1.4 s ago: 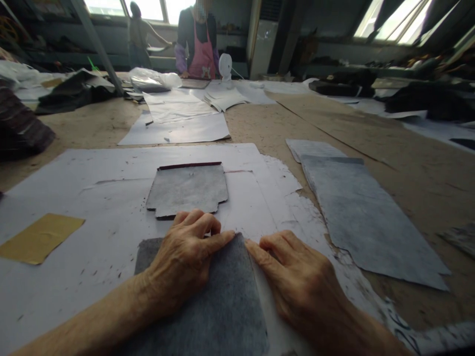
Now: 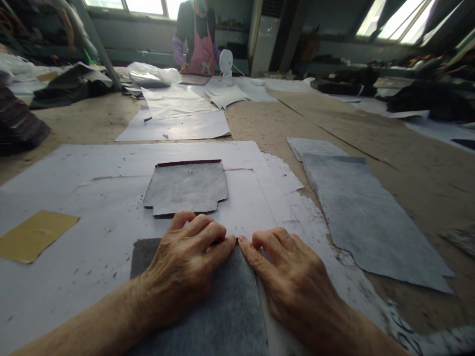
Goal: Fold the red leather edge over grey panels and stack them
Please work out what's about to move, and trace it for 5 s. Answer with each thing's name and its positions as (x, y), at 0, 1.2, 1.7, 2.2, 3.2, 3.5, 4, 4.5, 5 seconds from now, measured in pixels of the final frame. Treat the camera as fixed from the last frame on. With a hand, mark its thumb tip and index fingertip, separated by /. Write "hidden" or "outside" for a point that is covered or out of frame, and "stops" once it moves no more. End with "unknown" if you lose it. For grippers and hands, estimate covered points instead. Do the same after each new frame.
grey-backed red leather panel: (204, 302) hidden (182, 316) (172, 317) (166, 305) (164, 301) (162, 299) (163, 302) (152, 303)
right hand: (263, 259)/(239, 243) (267, 233)/(252, 230) (218, 264)/(203, 256) (205, 261)/(192, 251) (189, 256)/(161, 246) (194, 252)/(153, 241) (195, 251)/(141, 243) (198, 251)/(146, 236) (172, 251)/(146, 245)

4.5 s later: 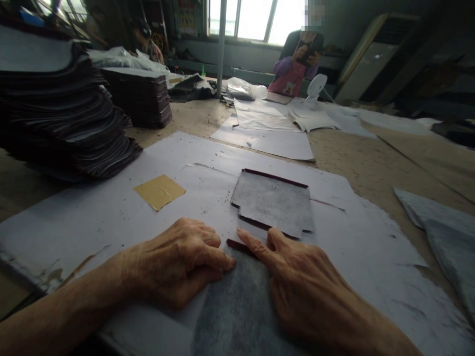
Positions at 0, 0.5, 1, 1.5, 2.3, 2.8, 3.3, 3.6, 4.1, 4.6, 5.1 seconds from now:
grey-backed red leather panel: (249, 311) (248, 309) (250, 313) (248, 314) (247, 283) (252, 271) (244, 258) (259, 224) (260, 204) (262, 201) (268, 202)
left hand: (218, 269)/(223, 278) (219, 270)/(222, 279) (218, 269)/(220, 278) (223, 270)/(227, 276) (233, 235)/(230, 239) (235, 218)/(228, 216) unknown
right hand: (279, 276)/(238, 234) (271, 266)/(247, 247) (259, 268)/(236, 255) (267, 263)/(234, 244) (294, 256)/(288, 264) (313, 225)/(312, 240) (314, 259)/(329, 261) (318, 231)/(327, 243) (305, 211)/(303, 222) (307, 198)/(309, 204) (311, 197)/(310, 205)

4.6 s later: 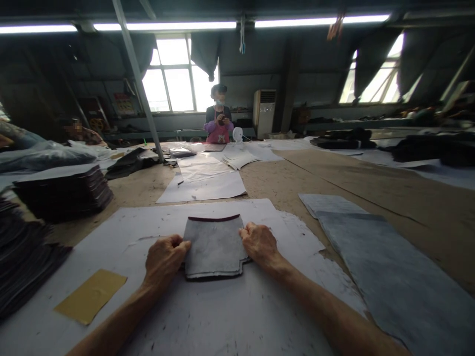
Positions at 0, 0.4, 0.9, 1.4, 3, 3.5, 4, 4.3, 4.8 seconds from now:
grey-backed red leather panel: (386, 272) (386, 272) (386, 272) (405, 281) (417, 281) outside outside outside outside
left hand: (189, 240)/(187, 249) (189, 235)/(182, 241) (185, 239)/(189, 233) (220, 280)/(233, 268) outside (423, 354)/(419, 326) (260, 332)/(252, 318) (204, 338)/(203, 309) (264, 323)/(267, 306)
right hand: (240, 230)/(245, 233) (244, 228)/(247, 234) (258, 238)/(258, 239) outside/(425, 347) (449, 282)/(448, 281) outside unknown

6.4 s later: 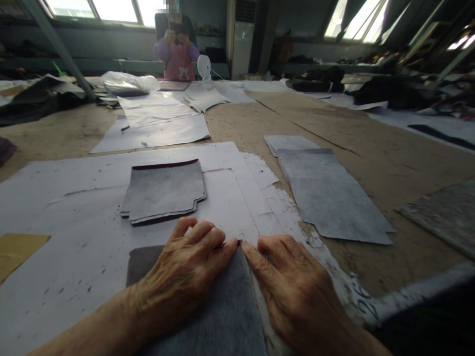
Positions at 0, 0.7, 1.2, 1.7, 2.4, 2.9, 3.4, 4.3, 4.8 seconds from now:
grey-backed red leather panel: (200, 309) (200, 309) (200, 312) (199, 313) (195, 283) (180, 297) (164, 314) (159, 303) (160, 300)
left hand: (221, 250)/(240, 243) (223, 252)/(241, 245) (225, 253)/(240, 246) (194, 247)/(221, 240) (205, 273)/(206, 254) unknown
right hand: (265, 267)/(243, 248) (260, 252)/(243, 245) (262, 249)/(248, 243) (257, 266)/(237, 246) unknown

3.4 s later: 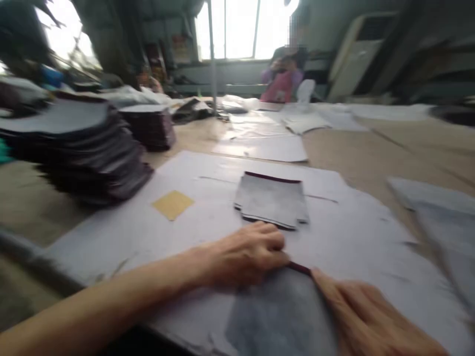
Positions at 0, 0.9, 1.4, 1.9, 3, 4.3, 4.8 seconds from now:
grey-backed red leather panel: (278, 316) (285, 287) (282, 284) (279, 285) (287, 298) (316, 282) (303, 213)
left hand: (283, 265)/(281, 265) (253, 246)/(274, 259) (262, 259)/(270, 265) (250, 265)/(247, 277) (250, 270)/(261, 274) (250, 230)/(248, 228) (271, 175)/(260, 179)
right hand: (335, 299)/(306, 269) (314, 285)/(289, 263) (295, 276)/(277, 266) (288, 272)/(266, 251) (294, 257)/(279, 254) (320, 234)/(333, 251) (318, 233)/(320, 241)

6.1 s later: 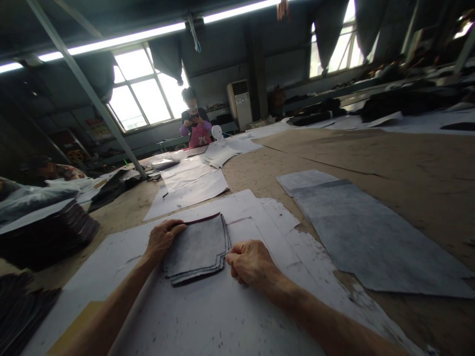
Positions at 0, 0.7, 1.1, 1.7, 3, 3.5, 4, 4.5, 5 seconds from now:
grey-backed red leather panel: (367, 235) (367, 235) (367, 235) (350, 223) hidden outside outside outside outside
left hand: (182, 223)/(180, 223) (187, 271)/(191, 256) (192, 282)/(196, 261) (241, 300)/(252, 278) (343, 241)/(335, 244) (236, 315)/(239, 301) (238, 325)/(236, 295) (252, 325)/(254, 317) (240, 307)/(254, 297)
right hand: (230, 259)/(227, 266) (228, 261)/(227, 269) (349, 307)/(345, 297) (401, 264)/(366, 254) unknown

